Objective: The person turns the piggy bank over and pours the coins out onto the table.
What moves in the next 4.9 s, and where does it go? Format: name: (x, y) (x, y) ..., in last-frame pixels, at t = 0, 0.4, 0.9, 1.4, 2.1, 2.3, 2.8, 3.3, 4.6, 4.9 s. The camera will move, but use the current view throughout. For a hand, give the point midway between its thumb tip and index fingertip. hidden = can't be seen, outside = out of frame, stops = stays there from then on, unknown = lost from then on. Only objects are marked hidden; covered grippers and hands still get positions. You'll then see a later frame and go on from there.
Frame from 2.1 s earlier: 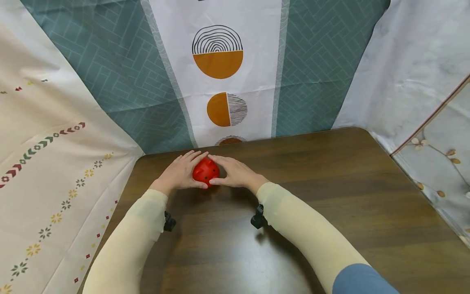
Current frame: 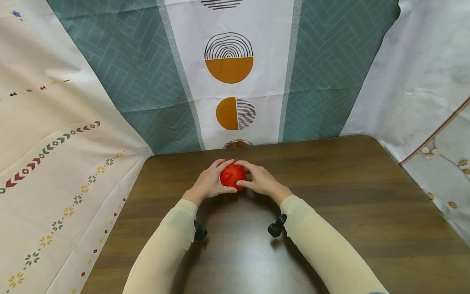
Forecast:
red piggy bank: (234, 176) (243, 177) (249, 178) (252, 179) (253, 179) (253, 178) (254, 177) (253, 176) (253, 175) (254, 172)
left hand: (233, 175) (244, 176) (251, 177) (253, 177) (251, 178) (251, 179) (250, 177) (248, 177) (248, 175) (249, 173)
right hand: (234, 175) (244, 176) (252, 177) (256, 178) (257, 179) (257, 179) (256, 178) (256, 177) (257, 176) (260, 172)

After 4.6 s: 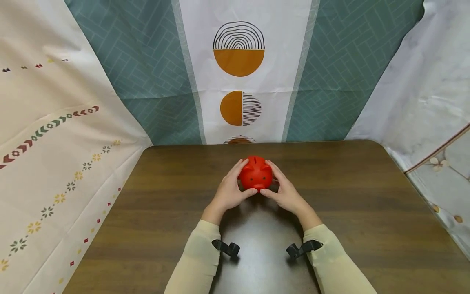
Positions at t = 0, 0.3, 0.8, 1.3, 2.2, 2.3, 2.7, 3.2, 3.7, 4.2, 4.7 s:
left hand: (251, 174) (253, 172) (253, 169) stops
right hand: (260, 176) (264, 172) (267, 167) (266, 167) (266, 166) (266, 167) (263, 171) (263, 172) (264, 170) (265, 167) (267, 165)

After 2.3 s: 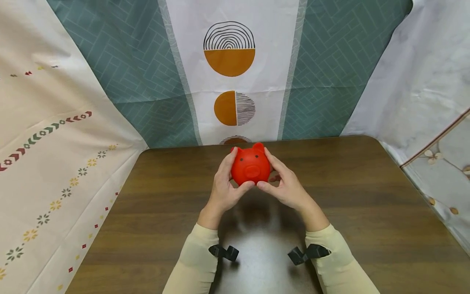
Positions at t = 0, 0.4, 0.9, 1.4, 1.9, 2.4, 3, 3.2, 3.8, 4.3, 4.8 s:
red piggy bank: (250, 165) (249, 166) (251, 167) (253, 168) (254, 169) (255, 171) (255, 173) stops
left hand: (245, 166) (245, 165) (245, 165) (247, 166) (248, 168) (247, 167) (250, 168) (251, 168) (248, 167) (248, 166) (254, 176)

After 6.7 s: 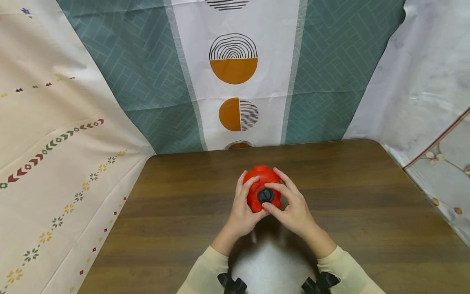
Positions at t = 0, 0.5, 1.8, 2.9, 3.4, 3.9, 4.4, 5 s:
red piggy bank: (262, 189) (262, 185) (262, 171) (262, 171) (263, 173) (264, 174) (265, 176) (266, 179)
round black stopper: (265, 196) (265, 190) (264, 178) (266, 178) (266, 180) (267, 180) (268, 181) (268, 185)
left hand: (264, 194) (264, 190) (264, 176) (265, 176) (266, 178) (266, 178) (267, 180) (267, 183)
right hand: (263, 196) (263, 194) (263, 178) (265, 181) (264, 181) (265, 181) (266, 183) (265, 188)

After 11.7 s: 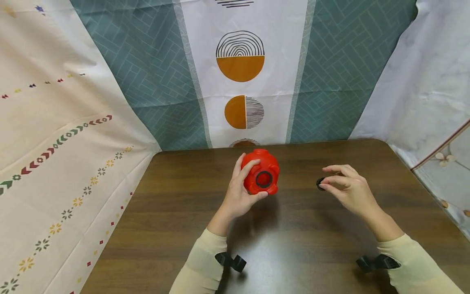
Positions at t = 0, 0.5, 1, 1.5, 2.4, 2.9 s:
round black stopper: (322, 184) (337, 186) (336, 189) (333, 190) (328, 190) (327, 191)
right hand: (321, 186) (337, 189) (335, 192) (331, 192) (327, 189) (308, 170)

